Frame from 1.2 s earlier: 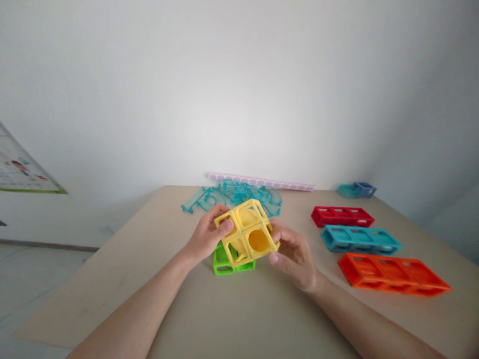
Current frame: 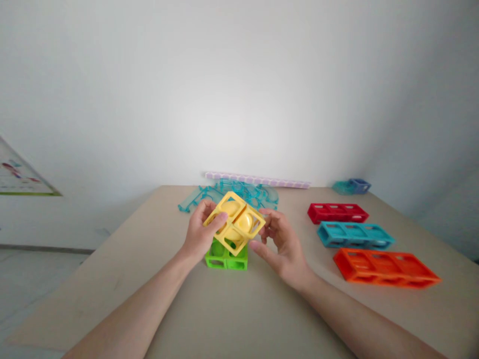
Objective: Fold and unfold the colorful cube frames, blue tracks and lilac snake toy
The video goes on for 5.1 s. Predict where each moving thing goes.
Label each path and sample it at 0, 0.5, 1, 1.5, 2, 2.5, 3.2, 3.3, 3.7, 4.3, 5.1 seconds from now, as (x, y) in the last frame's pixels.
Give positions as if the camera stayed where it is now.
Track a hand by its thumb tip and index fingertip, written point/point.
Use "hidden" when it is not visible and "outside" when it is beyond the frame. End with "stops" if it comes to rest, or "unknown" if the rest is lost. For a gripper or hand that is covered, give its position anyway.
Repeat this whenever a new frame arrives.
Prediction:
yellow cube frame block: (234, 222) (244, 223) (235, 230) (236, 231) (246, 240) (316, 182) (328, 189) stops
green cube frame block: (228, 256) (228, 256) (228, 256) (228, 256) (228, 256) (228, 256) (228, 256) (228, 256) (231, 243) (234, 222) (233, 211)
left hand: (225, 214)/(217, 213) (237, 229)/(229, 195) (239, 233)/(231, 203) (239, 236)/(229, 196) (237, 242)/(235, 199) (235, 235)/(237, 202) (225, 223)/(232, 213) (224, 222)/(230, 213) (226, 224)/(232, 217) (229, 213)/(229, 202) (218, 204)/(222, 202)
right hand: (254, 242)/(262, 213) (244, 251)/(270, 200) (244, 254)/(260, 202) (247, 247)/(258, 203) (252, 240)/(258, 211) (328, 180)/(327, 170) unknown

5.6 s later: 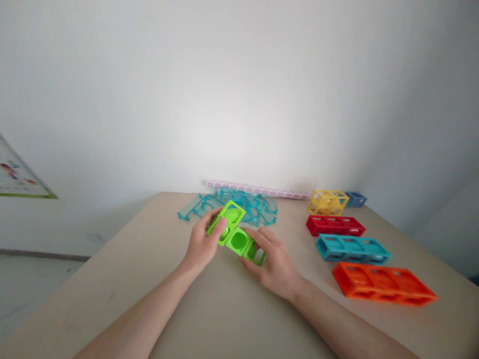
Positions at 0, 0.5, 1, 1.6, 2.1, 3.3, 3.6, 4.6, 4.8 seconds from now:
green cube frame block: (236, 233) (236, 243) (238, 238) (236, 233) (243, 241) (244, 247) (245, 249) (294, 202) (297, 202)
left hand: (224, 218)/(223, 209) (224, 219)/(226, 210) (235, 230)/(230, 212) (238, 236)/(231, 213) (242, 244)/(237, 217) (243, 259)/(237, 213) (245, 261)/(231, 208) (243, 256)/(244, 220) (243, 254)/(246, 225)
right hand: (246, 257)/(240, 232) (242, 263)/(235, 251) (252, 246)/(247, 233) (266, 227)/(264, 217) (260, 235)/(256, 222) (246, 260)/(248, 235) (251, 254)/(250, 222) (303, 199)/(291, 188) (290, 205)/(283, 188)

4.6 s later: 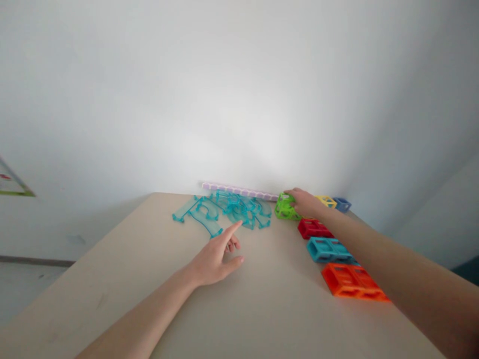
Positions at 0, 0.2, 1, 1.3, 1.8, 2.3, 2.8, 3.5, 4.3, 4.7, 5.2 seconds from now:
straight translucent blue track: (186, 208) (186, 208) (186, 208) (186, 208) (186, 208) (186, 208) (186, 208) (178, 207) (176, 202) (174, 200) (182, 193)
straight translucent blue track: hidden hidden hidden hidden (240, 227) (241, 226) (241, 225) (244, 224) (238, 227) (244, 224) (261, 211)
left hand: (240, 258)/(241, 223) (239, 256)/(243, 228) (216, 228)/(220, 226) (214, 226)/(219, 226) (213, 226)/(218, 226) (220, 229)/(224, 223) (215, 224)/(219, 221) (173, 219)/(171, 214) (162, 207)/(163, 213) (155, 204)/(155, 212) (161, 201)/(173, 200)
right hand: (295, 204)/(284, 192) (283, 209)/(277, 193) (244, 232)/(241, 219) (249, 228)/(246, 229) (251, 231)/(245, 226) (243, 235)/(239, 215) (247, 235)/(237, 218) (259, 235)/(245, 222) (251, 240)/(244, 227) (259, 232)/(251, 219) (268, 226)/(268, 215)

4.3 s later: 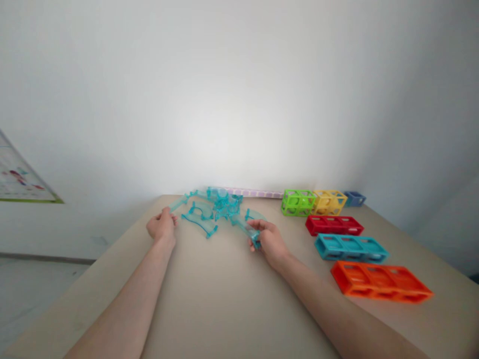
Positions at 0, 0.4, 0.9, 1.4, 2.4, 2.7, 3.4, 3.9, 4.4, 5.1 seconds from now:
straight translucent blue track: (179, 202) (176, 201) (180, 194) (235, 227) (212, 195) (233, 209) (236, 223) (232, 242) (229, 244) (232, 253)
straight translucent blue track: (242, 225) (247, 222) (265, 209) (263, 207) (249, 219) (248, 212) (244, 224) (242, 245) (254, 245) (245, 253)
left hand: (169, 208)/(170, 214) (162, 206)/(162, 214) (167, 202)/(178, 201) (209, 226)/(228, 226) (199, 206)/(209, 205) (222, 220)/(231, 222) (233, 236)/(236, 216) (235, 241)/(234, 212) (232, 245)/(231, 210) (237, 258)/(239, 218)
right hand: (255, 238)/(248, 226) (262, 230)/(254, 217) (271, 224)/(271, 212) (269, 228)/(268, 215) (254, 230)/(254, 221) (246, 227)/(244, 216) (243, 227)/(243, 218) (239, 244)/(236, 213) (248, 238)/(240, 214) (241, 242)/(236, 220)

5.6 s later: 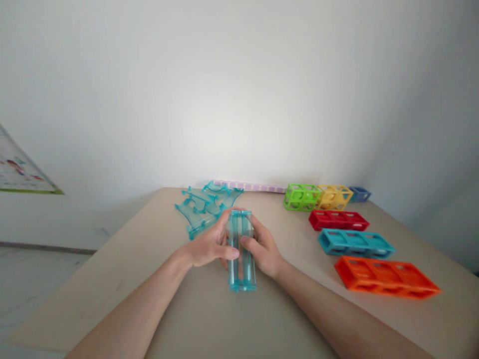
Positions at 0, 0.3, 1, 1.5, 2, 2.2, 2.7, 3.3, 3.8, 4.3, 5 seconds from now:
straight translucent blue track: (235, 250) (235, 250) (244, 234) (264, 206) (261, 213) (280, 207) (289, 210) (291, 212) (291, 212) (301, 228) (301, 227)
straight translucent blue track: (249, 250) (249, 250) (255, 236) (271, 208) (266, 212) (286, 206) (295, 210) (299, 211) (299, 211) (308, 229) (311, 229)
left hand: (240, 255)/(243, 211) (240, 254)/(243, 210) (239, 248)/(241, 206) (238, 241)/(247, 218) (239, 243)/(249, 228) (238, 243)/(248, 228) (237, 243)/(248, 229) (235, 247)/(249, 231) (232, 238)/(244, 224) (230, 236)/(242, 222) (230, 234)/(240, 221)
right hand: (242, 239)/(235, 213) (243, 237)/(236, 213) (252, 225)/(259, 201) (275, 216)/(270, 199) (272, 225)/(262, 220) (267, 217)/(272, 216) (287, 227)/(285, 222) (292, 228)/(292, 226) (293, 232)/(291, 228) (278, 231)/(278, 220) (278, 226)/(280, 221)

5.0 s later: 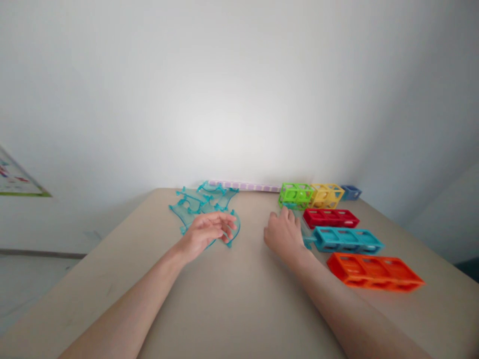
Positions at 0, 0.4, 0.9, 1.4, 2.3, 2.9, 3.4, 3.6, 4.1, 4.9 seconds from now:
long curved translucent blue track: hidden (209, 241) (209, 241) (208, 240) (206, 224) (205, 212) (210, 241) (219, 240) (232, 251) (222, 261)
short curved translucent blue track: (234, 228) (234, 228) (234, 227) (238, 216) (244, 220) (242, 222) (235, 217) (230, 221) (233, 225) (228, 241)
left hand: (224, 234)/(234, 221) (224, 232)/(232, 227) (214, 221)/(222, 218) (211, 220)/(218, 216) (216, 225)/(212, 227) (211, 215)/(211, 215) (216, 214)/(214, 216) (217, 216)/(215, 216) (228, 222)/(225, 223) (230, 225)/(232, 227)
right hand: (272, 225)/(274, 220) (242, 243)/(231, 231) (241, 236)/(238, 233) (246, 221)/(245, 220) (243, 224)/(246, 217) (239, 227)/(242, 230) (240, 225)/(235, 219) (237, 231)/(227, 227) (236, 229)/(237, 228) (236, 241)/(230, 240)

